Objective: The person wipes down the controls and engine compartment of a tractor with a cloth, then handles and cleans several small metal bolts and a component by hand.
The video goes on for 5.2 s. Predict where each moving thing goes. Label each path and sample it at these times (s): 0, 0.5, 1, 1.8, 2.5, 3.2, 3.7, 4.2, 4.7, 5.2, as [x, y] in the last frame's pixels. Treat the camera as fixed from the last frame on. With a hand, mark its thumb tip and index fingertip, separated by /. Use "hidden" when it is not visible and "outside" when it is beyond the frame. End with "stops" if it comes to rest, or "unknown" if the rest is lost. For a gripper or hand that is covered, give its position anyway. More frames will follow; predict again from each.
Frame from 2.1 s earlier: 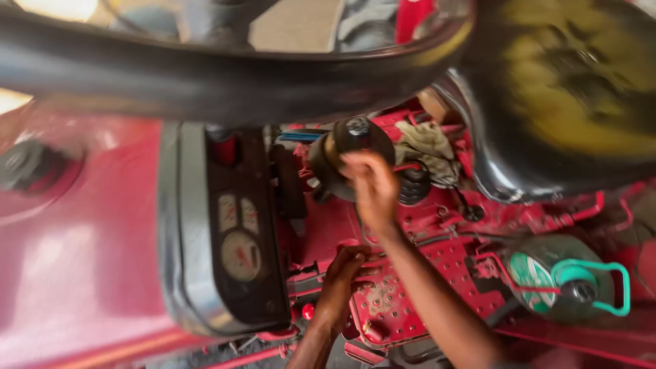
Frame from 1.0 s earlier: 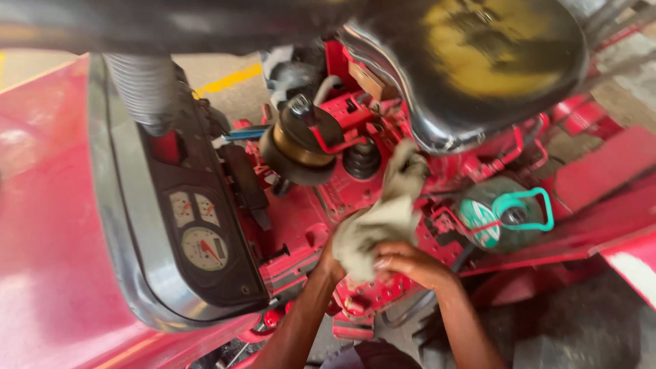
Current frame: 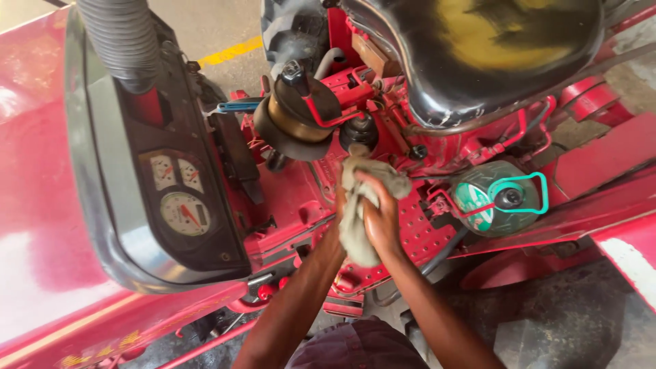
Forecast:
pale green cloth rag: [364, 200] [375, 206] [383, 204] [397, 168] [397, 176] [391, 165] [372, 163] [416, 189] [396, 188] [387, 208]
left hand: [353, 165]/[370, 160] [352, 172]/[370, 173] [372, 180]/[364, 169] [417, 159]/[377, 143] [392, 162]/[374, 146] [387, 147]/[379, 135] [391, 153]/[384, 134] [409, 178]/[398, 158] [391, 164]/[393, 156] [394, 188]/[399, 179]
right hand: [364, 196]/[361, 176] [377, 189]/[376, 171] [375, 182]/[361, 171] [424, 151]/[405, 143] [405, 147]/[390, 138] [392, 155]/[383, 145] [361, 179]/[364, 165] [399, 179]/[404, 152] [387, 180]/[403, 149] [402, 156]/[380, 164]

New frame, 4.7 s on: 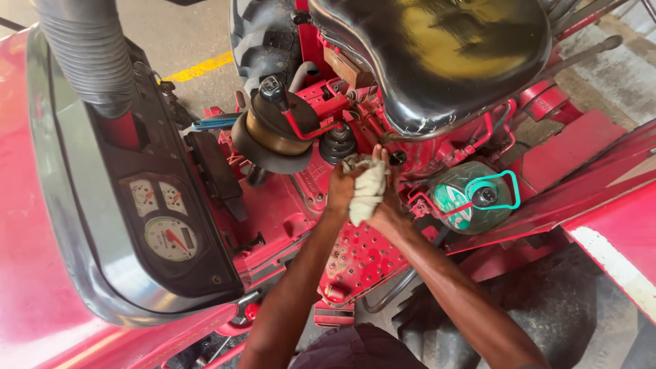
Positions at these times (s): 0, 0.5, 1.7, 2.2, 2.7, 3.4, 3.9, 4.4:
pale green cloth rag: [366, 188] [361, 208] [371, 221] [393, 180] [364, 203] [399, 211] [385, 184] [359, 189]
left hand: [360, 165]/[362, 157] [365, 188]/[370, 179] [378, 188]/[375, 180] [358, 174]/[380, 174] [339, 184]/[349, 165] [401, 181]/[411, 201] [321, 203]/[365, 197] [334, 148]/[336, 137]
right hand: [357, 181]/[369, 150] [368, 157]/[349, 166] [369, 155]/[382, 138] [403, 153]/[401, 158] [361, 183]/[350, 166] [412, 191]/[406, 180] [399, 172]/[394, 160] [365, 185]/[366, 161]

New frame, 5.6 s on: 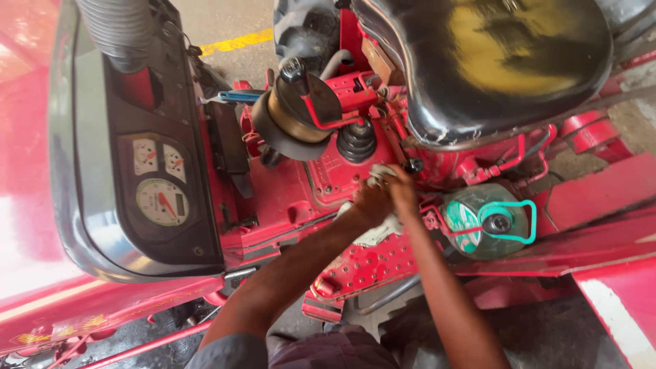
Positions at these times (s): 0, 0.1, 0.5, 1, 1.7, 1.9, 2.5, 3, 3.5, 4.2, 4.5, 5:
pale green cloth rag: [375, 217] [379, 209] [378, 208] [416, 215] [414, 227] stops
left hand: [386, 209]/[385, 197] [399, 215]/[397, 209] [388, 168]/[378, 157] [397, 224]/[384, 193] [333, 215]/[372, 200] [311, 264]/[347, 244] outside outside outside outside outside outside
right hand: [383, 174]/[379, 165] [393, 177]/[390, 168] [398, 185]/[394, 173] [457, 183]/[446, 171] [427, 241]/[421, 220] [305, 334]/[292, 318] outside outside outside outside outside outside

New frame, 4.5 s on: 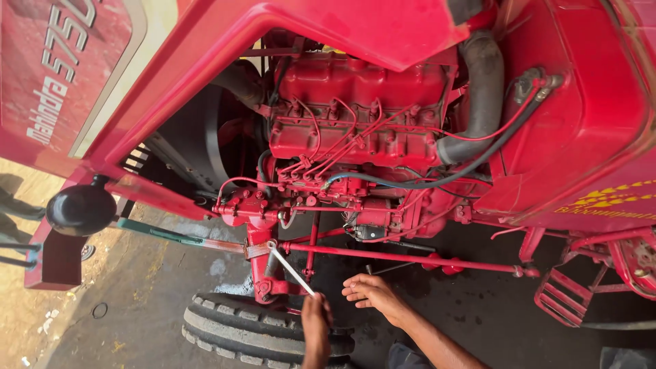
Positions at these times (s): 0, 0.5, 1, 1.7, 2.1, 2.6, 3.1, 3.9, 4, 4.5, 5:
silver combination wrench: [291, 269] [401, 195] [377, 140] [403, 136] stops
left hand: [315, 296]/[324, 302] [396, 268]/[404, 276] [402, 251]/[409, 251] [386, 255]/[389, 241] [350, 266]/[366, 256] [431, 316]/[457, 316] outside outside outside outside outside
right hand: [353, 282]/[345, 285] [410, 219]/[405, 221] [402, 152]/[390, 138] [415, 205]/[409, 188] [376, 354]/[368, 307] [476, 288]/[457, 281] outside outside outside outside outside

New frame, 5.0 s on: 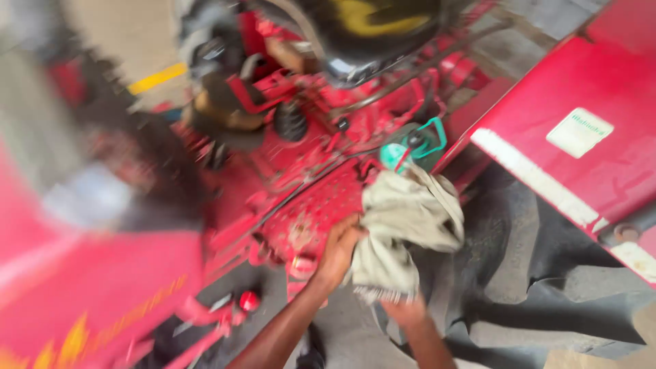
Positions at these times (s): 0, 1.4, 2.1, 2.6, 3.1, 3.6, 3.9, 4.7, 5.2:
pale green cloth rag: [405, 228] outside outside outside outside outside outside outside outside
left hand: [361, 232]/[369, 223] outside outside outside outside outside outside outside outside
right hand: [401, 265]/[385, 256] outside outside outside outside outside outside outside outside

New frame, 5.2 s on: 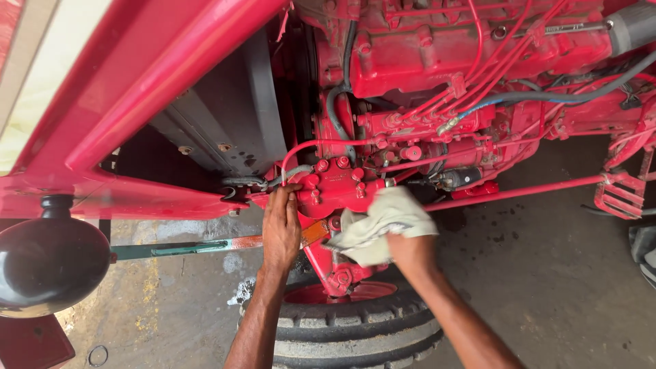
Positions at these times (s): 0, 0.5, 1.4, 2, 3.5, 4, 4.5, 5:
pale green cloth rag: [381, 225] [370, 207] [378, 207] [377, 210] [375, 212] [366, 215] stops
left hand: [291, 196]/[298, 189] [332, 179]/[328, 157] [334, 178]/[328, 162] [334, 177]/[326, 160] [333, 173]/[325, 159] stops
right hand: [380, 217]/[374, 211] [378, 208]/[375, 186] [377, 185]/[373, 177] [378, 192]/[373, 190] [379, 193]/[378, 182] [358, 203]/[357, 191] [359, 186]/[364, 181] [351, 196]/[355, 175]

